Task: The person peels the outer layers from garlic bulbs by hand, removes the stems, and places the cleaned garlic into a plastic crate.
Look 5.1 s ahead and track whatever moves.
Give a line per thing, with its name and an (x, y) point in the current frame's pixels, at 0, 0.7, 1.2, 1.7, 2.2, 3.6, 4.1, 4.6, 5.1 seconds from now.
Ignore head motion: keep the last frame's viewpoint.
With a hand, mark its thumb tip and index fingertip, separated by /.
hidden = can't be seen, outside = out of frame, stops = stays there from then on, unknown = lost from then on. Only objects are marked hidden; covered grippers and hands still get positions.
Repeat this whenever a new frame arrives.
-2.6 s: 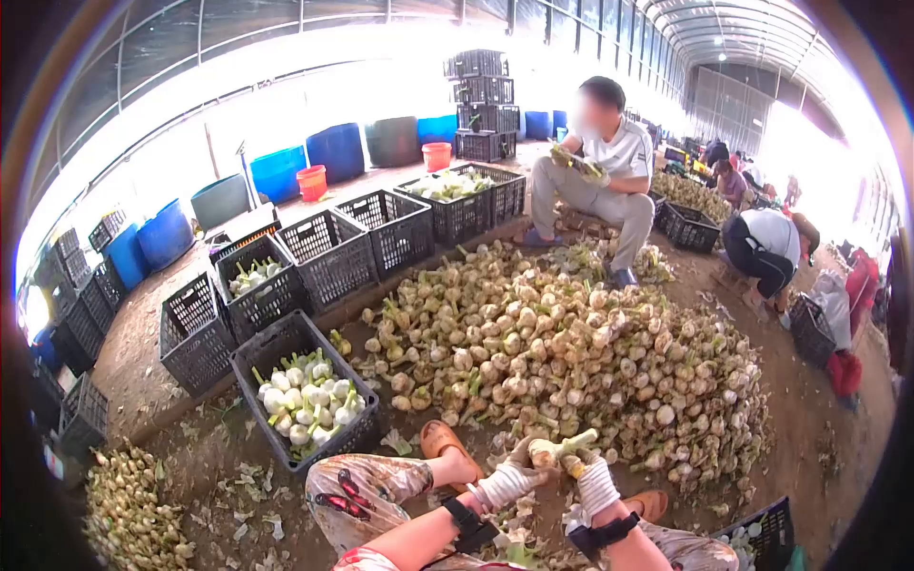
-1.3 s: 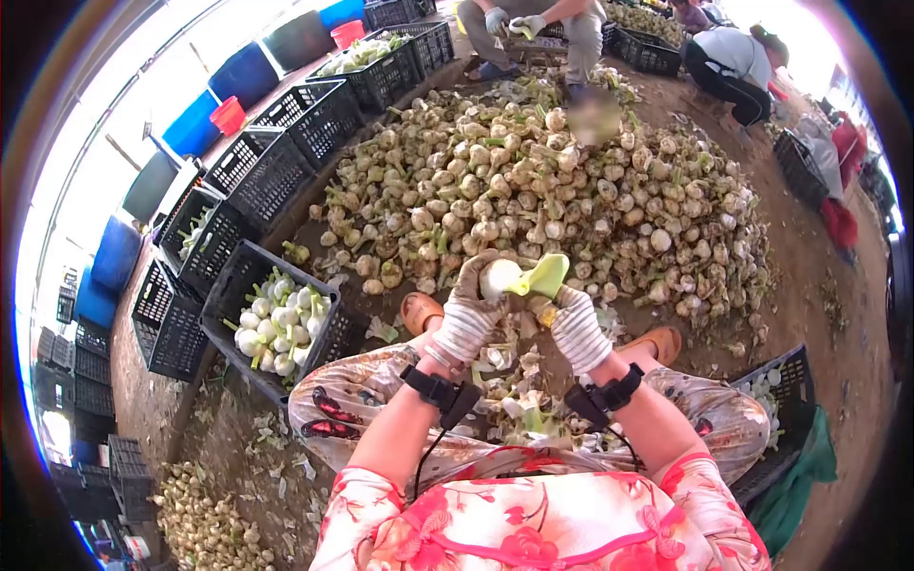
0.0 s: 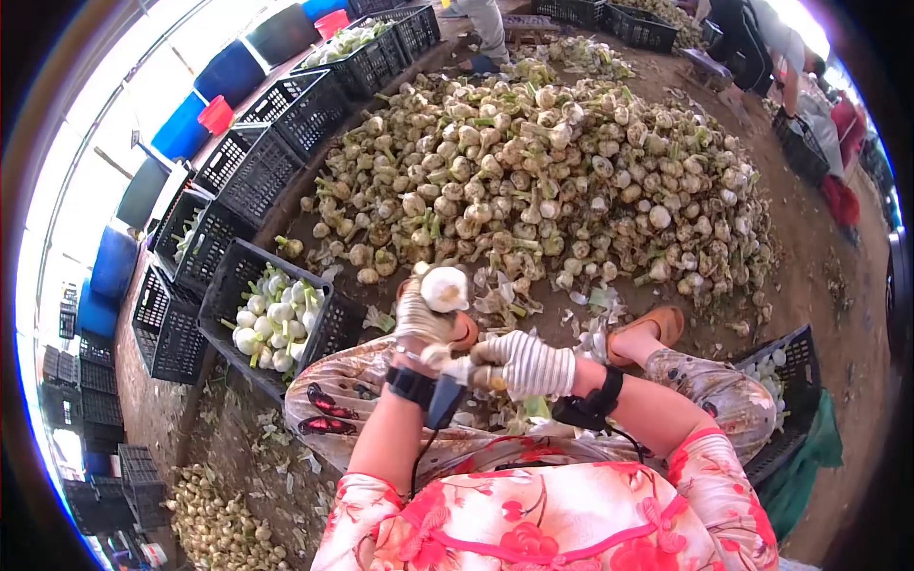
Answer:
garlic bulb with stem: hidden hidden (540, 195) (520, 260) (524, 289) (517, 280) (509, 270) (495, 289) (477, 266)
small knife with yellowish handle: (484, 377) hidden hidden (542, 252) (560, 288) (559, 286) (550, 289) hidden hidden
left hand: (415, 269)/(437, 264) (466, 265)/(468, 258) (492, 259)/(491, 261) (523, 267)/(511, 237) (531, 297)/(525, 263) (536, 296)/(515, 256) (519, 280)/(506, 248) (482, 296)/(503, 277) (452, 250)/(469, 247)
right hand: (479, 368)/(478, 367) (553, 247)/(547, 237) (526, 209)/(525, 207) (532, 242)/(526, 242) (550, 280)/(543, 281) (548, 276)/(541, 270) (539, 285)/(533, 270) (550, 272)/(533, 269) (550, 348)/(544, 326)

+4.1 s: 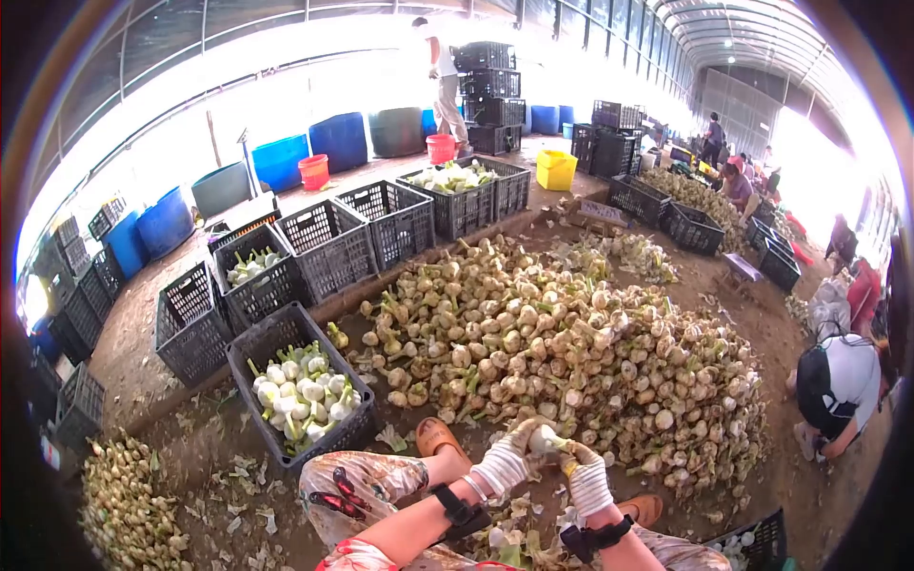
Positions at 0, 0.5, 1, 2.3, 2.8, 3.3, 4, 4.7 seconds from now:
garlic bulb with stem: (543, 441) (532, 452) (518, 431) hidden hidden hidden hidden hidden
garlic bulb with stem: hidden hidden hidden hidden (573, 402) (546, 434) (547, 459) (539, 450)
left hand: (550, 451)/(547, 425) (522, 455)/(539, 445) (505, 414)/(516, 415) (541, 471)/(538, 477) (535, 456)/(538, 456) (552, 427)/(552, 412) (535, 434)/(550, 438) (554, 467)/(544, 430)
right hand: (560, 458)/(559, 445) (575, 450)/(563, 445) (547, 508)/(546, 490) (586, 448)/(590, 452) (576, 400)/(584, 396) (567, 425)/(561, 423) (566, 449)/(560, 449) (560, 450)/(557, 441)

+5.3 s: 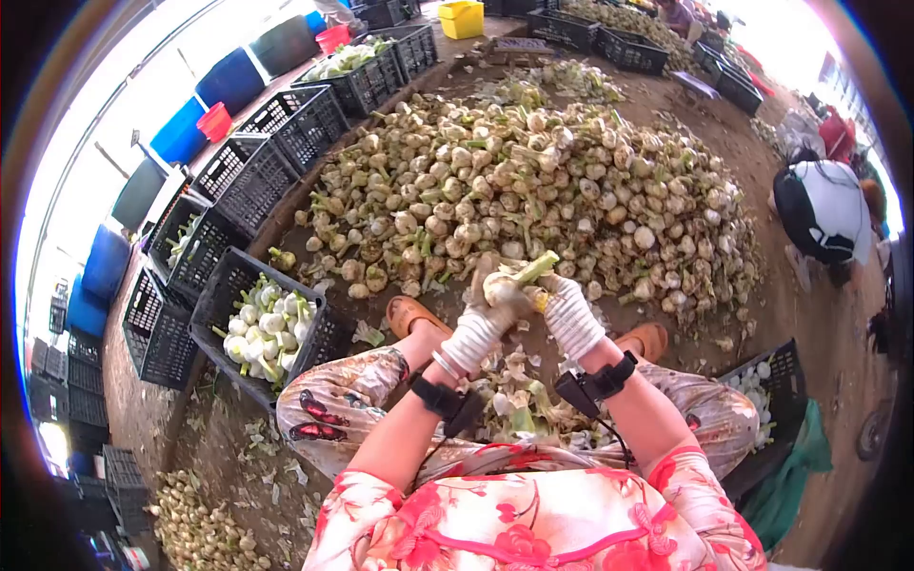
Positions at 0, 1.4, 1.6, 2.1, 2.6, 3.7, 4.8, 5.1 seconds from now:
garlic bulb with stem: (501, 288) (460, 281) (476, 284) (778, 385) hidden hidden hidden hidden
garlic bulb with stem: hidden hidden hidden hidden (645, 276) (525, 278) (491, 271) (468, 274)
small knife with yellowish handle: (538, 300) (530, 323) hidden hidden hidden (546, 267) (557, 304) (534, 328)
left hand: (504, 288)/(512, 273) (434, 266)/(462, 264) (452, 264)/(472, 267) (572, 262)/(574, 268) (534, 305)/(539, 310) (513, 267)/(508, 250) (465, 261)/(493, 259) (489, 293)/(465, 253)
right hand: (522, 292)/(515, 280) (527, 328)/(524, 313) (530, 336)/(530, 332) (597, 311)/(602, 306) (637, 281)/(651, 276) (537, 252)/(528, 257) (542, 288)/(536, 278) (526, 304)/(515, 293)

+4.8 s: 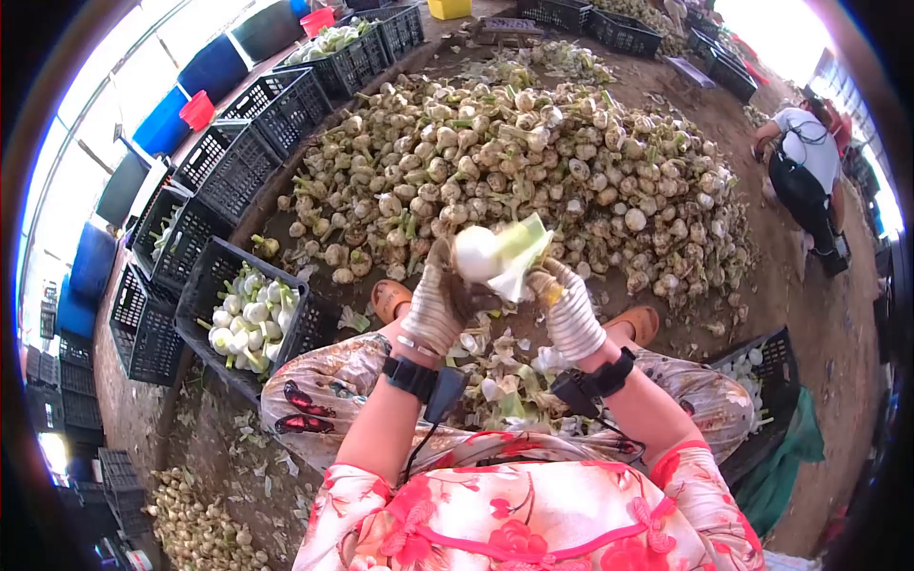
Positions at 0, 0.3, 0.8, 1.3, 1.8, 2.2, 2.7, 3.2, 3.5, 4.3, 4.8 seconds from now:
garlic bulb with stem: (477, 254) (453, 258) (445, 282) (435, 276) (459, 292) (424, 274) (371, 277) hidden hidden hidden hidden
garlic bulb with long green stem: hidden hidden hidden hidden hidden hidden hidden hidden hidden (504, 286) (487, 279)
small knife with yellowish handle: (547, 288) (523, 314) (522, 299) (513, 309) (505, 319) (532, 336) hidden hidden hidden (544, 291) (546, 291)
left hand: (450, 245)/(479, 241) (475, 279)/(450, 235) (455, 269)/(443, 257) (400, 241)/(429, 246) (430, 268)/(463, 268) (389, 264)/(408, 267) (327, 269)/(346, 261) (433, 262)/(421, 250) (447, 264)/(451, 260) (471, 258)/(511, 271) (457, 249)/(501, 256)
right hand: (531, 272)/(525, 261) (515, 290)/(502, 278) (517, 281)/(506, 276) (537, 374)/(540, 360) (489, 318)/(486, 298) (523, 321)/(525, 305) (520, 310)/(526, 307) (519, 258)/(522, 254) (506, 246)/(509, 243) (529, 277)/(525, 270) (531, 277)/(524, 264)

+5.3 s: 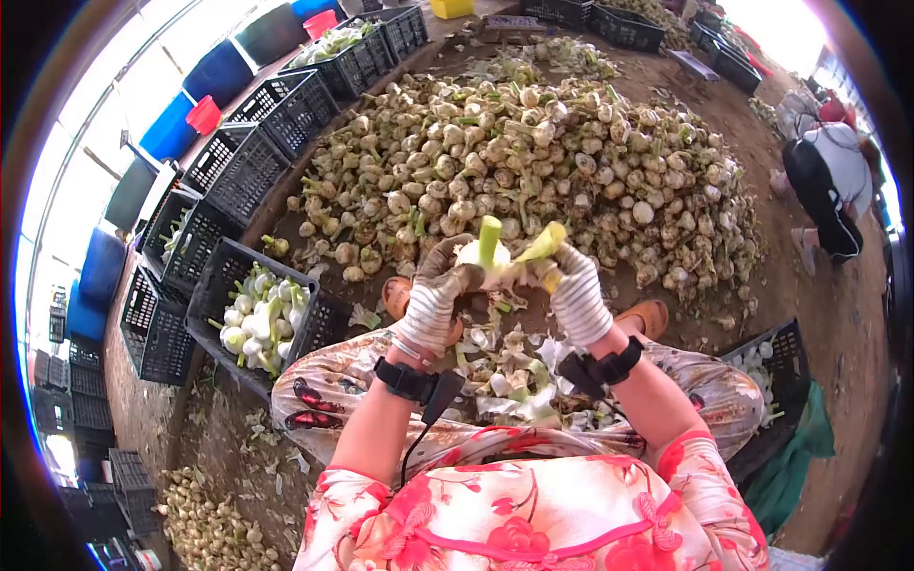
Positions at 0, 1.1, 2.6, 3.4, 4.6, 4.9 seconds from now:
garlic bulb with long green stem: (483, 263) (466, 287) (468, 298) (468, 295) (257, 325) (257, 325)
small knife with yellowish handle: (548, 277) hidden (521, 294) (501, 296) hidden hidden
left hand: (474, 272)/(471, 243) (429, 270)/(451, 252) (448, 268)/(452, 240) (442, 258)/(445, 236) (408, 246)/(412, 250) (493, 283)/(484, 271)
right hand: (536, 258)/(529, 244) (528, 301)/(530, 291) (502, 285)/(497, 302) (487, 286)/(493, 293) (537, 274)/(544, 267) (522, 254)/(523, 245)

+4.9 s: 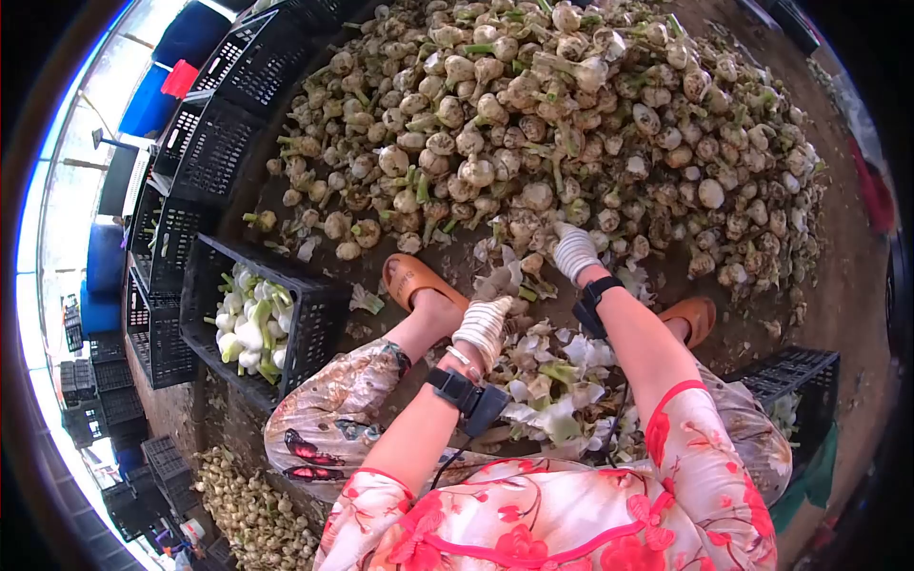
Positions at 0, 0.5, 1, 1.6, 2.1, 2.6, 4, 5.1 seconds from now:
garlic bulb with stem: (547, 240) (525, 326) (517, 409) (474, 414) (487, 428) (439, 414) (494, 418) (473, 454)
small knife with yellowish handle: hidden (562, 317) (607, 420) (573, 428) (576, 431) (575, 419) (573, 427) (566, 461)
left hand: (515, 300)/(505, 272) (535, 351)/(512, 295) (533, 432)/(503, 375) (487, 445)/(463, 371) (485, 456)/(478, 384) (409, 438)/(436, 362) (476, 457)/(485, 363) (451, 482)/(483, 404)
right hand: (556, 239)/(557, 224) (544, 308)/(543, 295) (570, 424)/(549, 396) (552, 423)/(548, 401) (557, 418)/(539, 404) (539, 418)/(543, 360) (555, 409)/(547, 394) (523, 464)/(510, 425)

